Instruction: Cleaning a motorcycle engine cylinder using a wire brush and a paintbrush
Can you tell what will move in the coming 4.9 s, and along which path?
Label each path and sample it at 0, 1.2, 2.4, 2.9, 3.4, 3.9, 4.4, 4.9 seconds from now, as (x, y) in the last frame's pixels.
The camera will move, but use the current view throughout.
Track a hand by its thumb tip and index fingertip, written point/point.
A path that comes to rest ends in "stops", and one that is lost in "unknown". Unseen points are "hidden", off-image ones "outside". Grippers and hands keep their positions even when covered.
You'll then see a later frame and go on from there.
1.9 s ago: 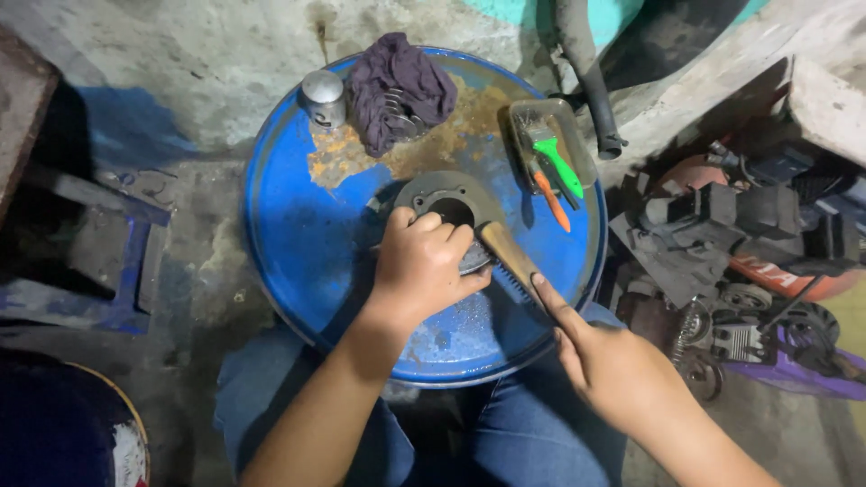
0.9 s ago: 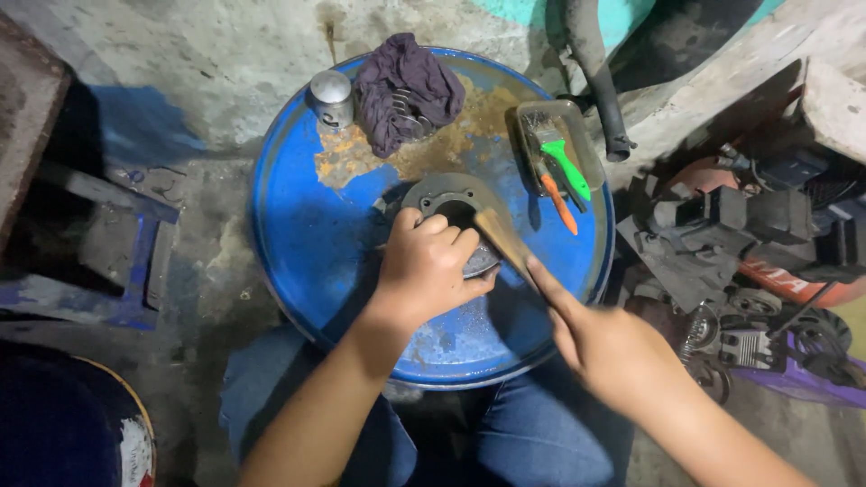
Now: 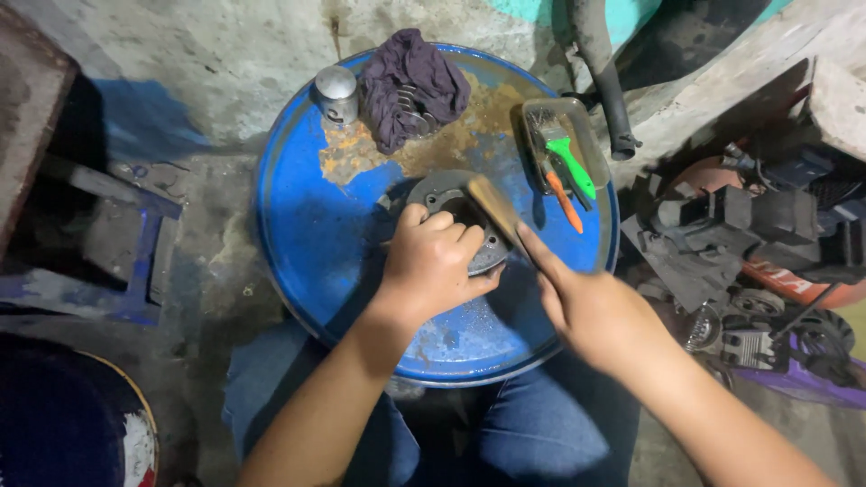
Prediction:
wooden-handled wire brush: (514, 230) (561, 272) (538, 247) stops
orange-handled paintbrush: (556, 185) (556, 185) (586, 173) (576, 243) (572, 221) (581, 240) (569, 232) (566, 224)
gray metal engine cylinder: (455, 221) (468, 232) stops
left hand: (500, 262)/(464, 256) (482, 294)/(454, 261) (381, 262)/(388, 255) (447, 292)/(439, 272) (475, 282)/(469, 256) (480, 289)/(464, 255) (475, 281)/(464, 254) (471, 282)/(467, 253)
right hand: (542, 287)/(525, 228) (564, 334)/(574, 284) (603, 189)/(605, 176) (630, 248)/(617, 247) (620, 223)/(609, 226) (625, 239)/(622, 240) (614, 219)/(607, 229) (605, 206)/(597, 214)

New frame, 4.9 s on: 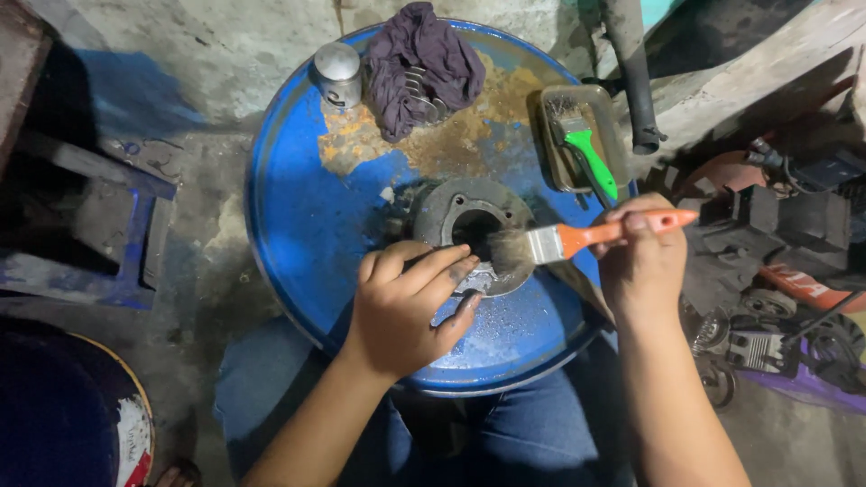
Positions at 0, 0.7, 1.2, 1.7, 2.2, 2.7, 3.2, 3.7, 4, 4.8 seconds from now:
orange-handled paintbrush: (589, 237) (617, 171) (608, 169) (588, 179) (488, 204) (529, 160) (503, 182) (508, 214) (548, 161) (589, 230)
left hand: (478, 296)/(475, 264) (387, 266)/(394, 242) (381, 264)/(389, 246) (379, 262)/(398, 249) (334, 261)/(356, 248) (334, 257)/(356, 248) (338, 256)/(360, 248) (359, 260)/(378, 249) (360, 261)/(381, 251) (374, 265)/(387, 253)
right hand: (632, 215)/(620, 222) (669, 148)/(659, 158) (657, 149)/(656, 158) (630, 152)/(622, 155) (519, 168)/(514, 178) (580, 133)/(569, 137) (548, 154)/(539, 158) (549, 183)/(536, 188) (591, 144)/(578, 149) (640, 201)/(625, 207)

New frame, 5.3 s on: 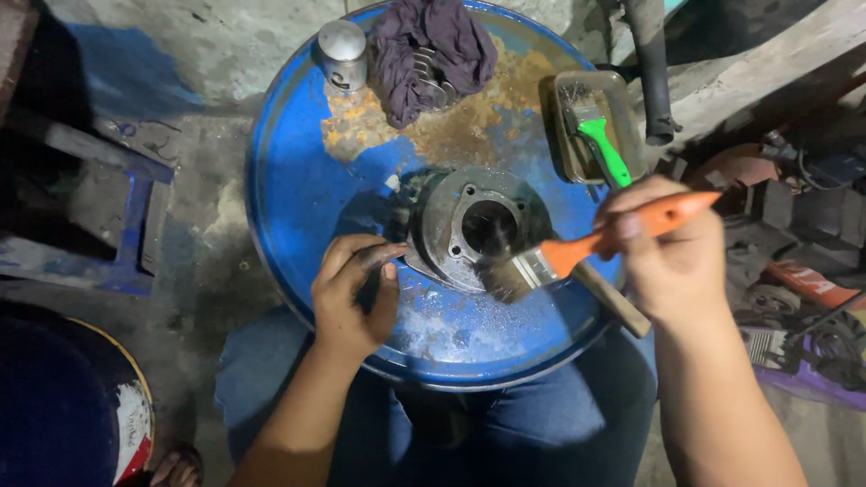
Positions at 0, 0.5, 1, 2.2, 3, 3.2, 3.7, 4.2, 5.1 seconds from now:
wooden-handled wire brush: (601, 288) (601, 288) (601, 288) (601, 288) (601, 288) (601, 288) (601, 288) (610, 270) (637, 284)
orange-handled paintbrush: (585, 248) (651, 141) (624, 161) (608, 210) (516, 153) (590, 146) (606, 157) (592, 174) (592, 174)
gray metal engine cylinder: (482, 230) (482, 230) (486, 226) (469, 245) (467, 243) (467, 243) (464, 238) (469, 216) (468, 212)
left hand: (386, 264)/(402, 250) (499, 300)/(480, 258) (534, 291)/(498, 271) (505, 327)/(480, 276) (504, 316)/(485, 269) (499, 323)/(483, 267) (493, 306)/(478, 263) (508, 285)/(488, 238) (511, 273)/(480, 244)
right hand: (622, 217)/(611, 214) (686, 134)/(685, 135) (620, 164)/(619, 157) (656, 192)/(640, 197) (551, 134)/(542, 133) (630, 130)/(619, 131) (602, 177)/(607, 161) (582, 273)/(614, 240) (599, 306)/(598, 253)

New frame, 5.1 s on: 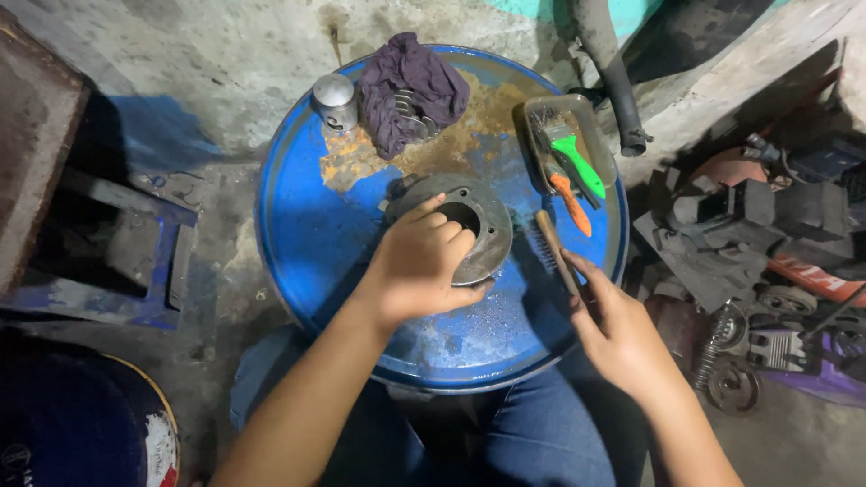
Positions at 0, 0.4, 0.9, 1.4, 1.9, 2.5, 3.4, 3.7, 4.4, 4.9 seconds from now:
wooden-handled wire brush: (562, 264) (505, 222) (486, 207) (522, 253) (463, 185) (454, 182) (458, 181) (516, 248) (498, 164) (468, 194)
left hand: (490, 278)/(459, 253) (488, 280)/(464, 258) (492, 282)/(471, 253) (499, 270)/(466, 254) (498, 270)/(463, 254) (495, 276)/(473, 245) (500, 272)/(467, 252) (496, 275)/(466, 254) (480, 295)/(458, 264) (476, 295)/(454, 266)
right hand: (573, 303)/(568, 254) (511, 267)/(504, 219) (498, 242)/(491, 190) (547, 298)/(525, 245) (491, 215)/(466, 176) (475, 206)/(457, 163) (485, 210)/(459, 167) (547, 295)/(520, 242) (507, 215)/(538, 206) (505, 227)/(508, 198)

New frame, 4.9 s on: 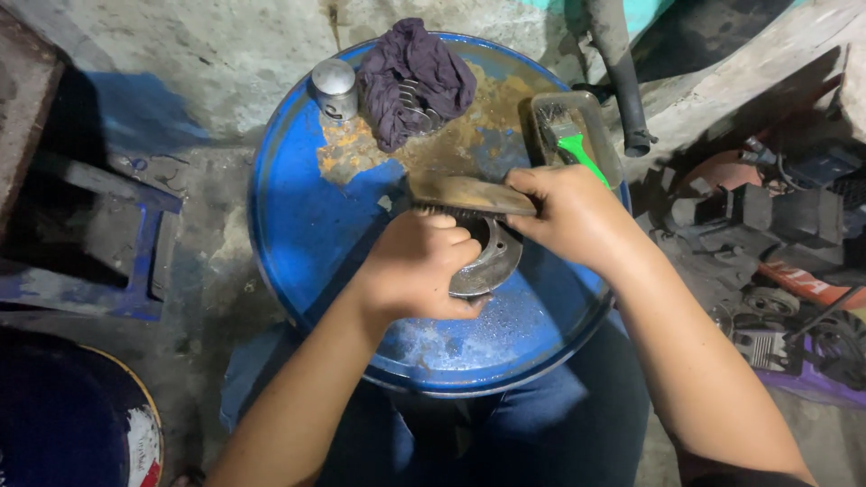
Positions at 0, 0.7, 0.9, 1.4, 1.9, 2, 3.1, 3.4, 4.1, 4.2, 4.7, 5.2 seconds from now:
wooden-handled wire brush: (480, 196) (490, 189) (517, 188) (514, 235) (499, 190) (504, 198) (526, 241) (486, 191) (562, 233) (547, 227) (543, 257) (491, 176)
left hand: (481, 299)/(459, 269) (486, 298)/(464, 268) (488, 297)/(465, 265) (489, 295)/(464, 264) (502, 276)/(472, 255) stops
right hand: (512, 229)/(516, 199) (516, 227)/(517, 185) (534, 244)/(533, 175) (543, 302)/(532, 223) (501, 206)/(505, 181) (512, 221)/(504, 184) (530, 264)/(508, 216) (490, 203)/(465, 157) (577, 301)/(583, 227) (559, 288)/(561, 221) (562, 322)/(548, 258) (513, 227)/(485, 175)

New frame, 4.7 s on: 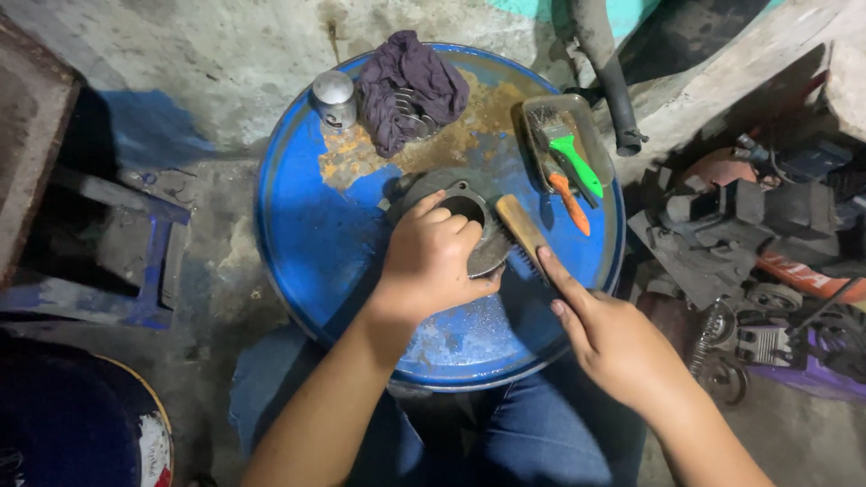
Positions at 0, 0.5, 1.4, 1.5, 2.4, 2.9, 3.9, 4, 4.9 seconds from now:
wooden-handled wire brush: (536, 250) (483, 174) (489, 200) (512, 232) (544, 267) (468, 174) (509, 214) (534, 248) (546, 262)
right hand: (555, 312)/(541, 251) (505, 221)/(477, 173) (515, 258)/(491, 212) (545, 294)/(518, 235) (575, 337)/(554, 271) (495, 219)/(469, 178) (540, 272)/(511, 221) (562, 311)/(539, 244) (572, 329)/(553, 260)

